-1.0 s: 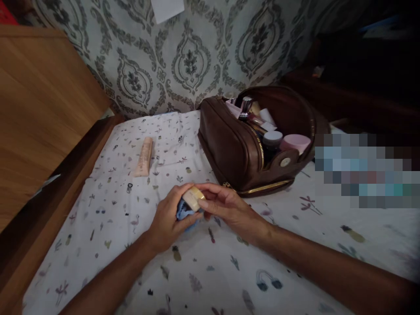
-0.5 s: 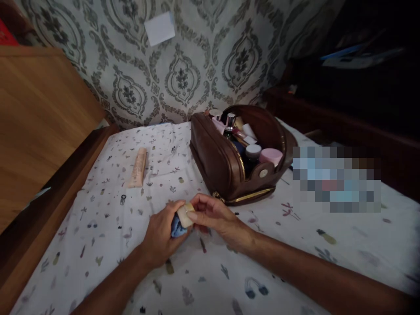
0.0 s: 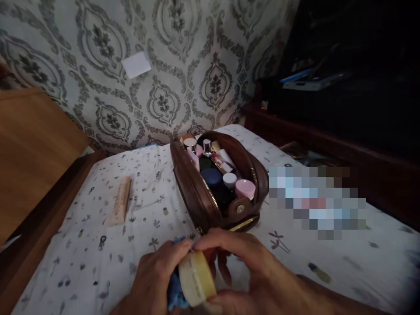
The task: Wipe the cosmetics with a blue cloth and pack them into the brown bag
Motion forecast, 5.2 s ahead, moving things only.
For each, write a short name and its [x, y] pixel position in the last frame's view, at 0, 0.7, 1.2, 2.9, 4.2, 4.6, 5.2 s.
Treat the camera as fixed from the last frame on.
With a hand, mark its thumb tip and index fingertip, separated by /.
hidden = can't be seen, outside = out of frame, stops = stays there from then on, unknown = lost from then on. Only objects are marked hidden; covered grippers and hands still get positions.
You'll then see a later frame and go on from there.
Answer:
small cream bottle with yellow cap: [196, 278] [217, 218] [230, 182] hidden hidden hidden hidden
blue cloth: [175, 289] [181, 210] [180, 211] [178, 215] [156, 220] [120, 203] [130, 252]
peach cosmetic tube: [121, 201] [121, 201] [121, 201] [121, 201] [121, 201] [123, 192] [138, 210]
left hand: [180, 285]/[182, 244] [192, 229]/[218, 222] [192, 235]/[216, 223] [203, 236]/[206, 233] [161, 216]/[169, 205] [128, 201]/[117, 192] [137, 237]/[135, 218]

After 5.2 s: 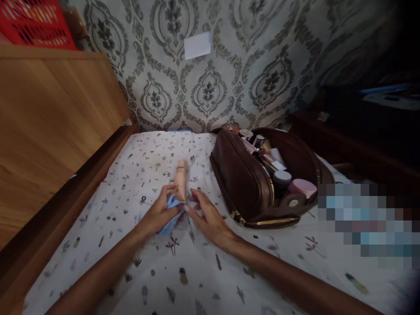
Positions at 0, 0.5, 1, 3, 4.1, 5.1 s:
blue cloth: [171, 213] [163, 185] [115, 183] hidden [180, 222] [160, 224]
peach cosmetic tube: [180, 182] [177, 178] [190, 202] [194, 221] [192, 216] [183, 217]
left hand: [180, 203]/[176, 188] [163, 182]/[163, 174] [118, 180]/[122, 176] unknown
right hand: [188, 205]/[189, 189] [172, 192]/[173, 176] [196, 219]/[192, 195] [196, 229]/[187, 217] [202, 221]/[203, 211] [203, 226]/[202, 209]

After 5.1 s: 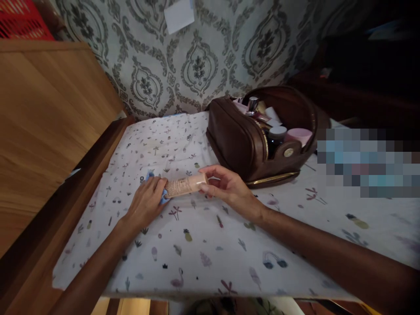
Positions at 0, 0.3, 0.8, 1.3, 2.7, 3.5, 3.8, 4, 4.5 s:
blue cloth: [163, 198] [167, 198] [171, 207] [150, 215] [166, 212] [165, 213] [192, 207] [181, 212] [168, 232]
peach cosmetic tube: [182, 186] [186, 186] [183, 191] [175, 194] [184, 196] [184, 199] [203, 195] [194, 198] [191, 193]
left hand: [165, 195]/[168, 186] [172, 191]/[172, 183] [184, 202]/[181, 186] [150, 204]/[158, 193] [172, 206]/[165, 200] [173, 208]/[163, 202] [197, 206]/[196, 180] [189, 208]/[192, 190] [180, 219]/[173, 221]
right hand: [199, 186]/[199, 175] [199, 187]/[201, 179] [199, 198]/[195, 182] [194, 198]/[193, 185] [198, 195]/[196, 187] [199, 191]/[200, 190] [199, 204]/[198, 193] [199, 205]/[194, 191] [208, 182]/[201, 177]

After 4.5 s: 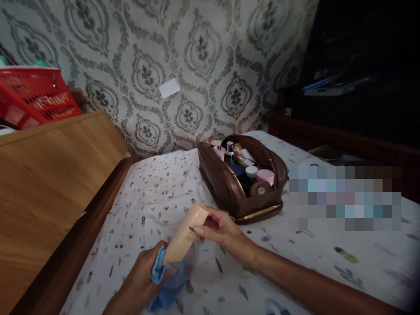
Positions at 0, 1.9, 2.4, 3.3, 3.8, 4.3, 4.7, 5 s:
blue cloth: [166, 280] [232, 248] [185, 223] [207, 206] [204, 160] [222, 130] [214, 137] [216, 150]
peach cosmetic tube: [184, 235] [199, 201] [212, 241] [219, 211] [233, 183] [252, 143] [260, 146] [265, 146]
left hand: [176, 264]/[171, 266] [221, 216]/[214, 219] [173, 193]/[174, 191] [203, 178]/[185, 173] [196, 138]/[194, 155] [226, 112]/[221, 122] [218, 121]/[217, 126] [226, 138]/[228, 140]
right hand: [194, 227]/[192, 220] [226, 235]/[221, 233] [224, 245]/[214, 259] [239, 225]/[213, 236] [239, 216]/[234, 209] [257, 136]/[251, 146] [258, 147]/[249, 147] [266, 153]/[256, 145]

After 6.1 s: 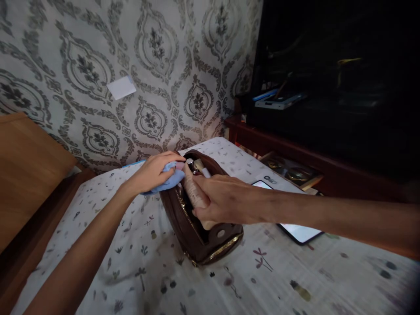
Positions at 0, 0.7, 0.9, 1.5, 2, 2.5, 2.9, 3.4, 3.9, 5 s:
blue cloth: [170, 178] [168, 184] [169, 185] [171, 184] [176, 186] [176, 190] [171, 188] [172, 183] [179, 180] [137, 254]
peach cosmetic tube: [197, 194] [199, 202] [198, 200] [196, 201] [198, 200] [200, 200] [200, 200] [200, 201] [201, 202] [191, 198]
left hand: [176, 167]/[186, 163] [175, 171]/[186, 169] [175, 172]/[186, 170] [175, 171]/[187, 167] [181, 172]/[188, 167] [182, 172]/[188, 168] [181, 171]/[188, 167] [190, 169]/[188, 166] [193, 172]/[183, 170] [148, 219]/[145, 212]
right hand: [195, 208]/[198, 196] [194, 190]/[195, 197] [208, 184]/[200, 186] [211, 221]/[201, 217] [215, 231]/[203, 225] [231, 249]/[214, 239] [218, 238]/[206, 223] [202, 225]/[198, 206] [203, 214]/[206, 209] [198, 225]/[195, 217]

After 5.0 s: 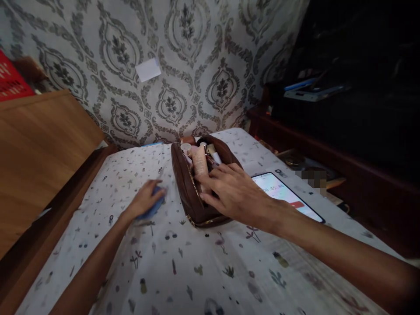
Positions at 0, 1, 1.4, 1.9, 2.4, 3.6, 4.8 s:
left hand: [162, 186]/[160, 183] [188, 145]/[197, 136] [184, 145]/[189, 140] [186, 142]/[191, 139] [226, 207]/[204, 161] [221, 203]/[220, 184] [186, 137]/[188, 139]
right hand: [203, 192]/[202, 187] [220, 155]/[210, 151] [203, 144]/[200, 139] [195, 138]/[194, 136] [211, 142]/[203, 140] [195, 161]/[196, 150] [187, 175]/[188, 151]

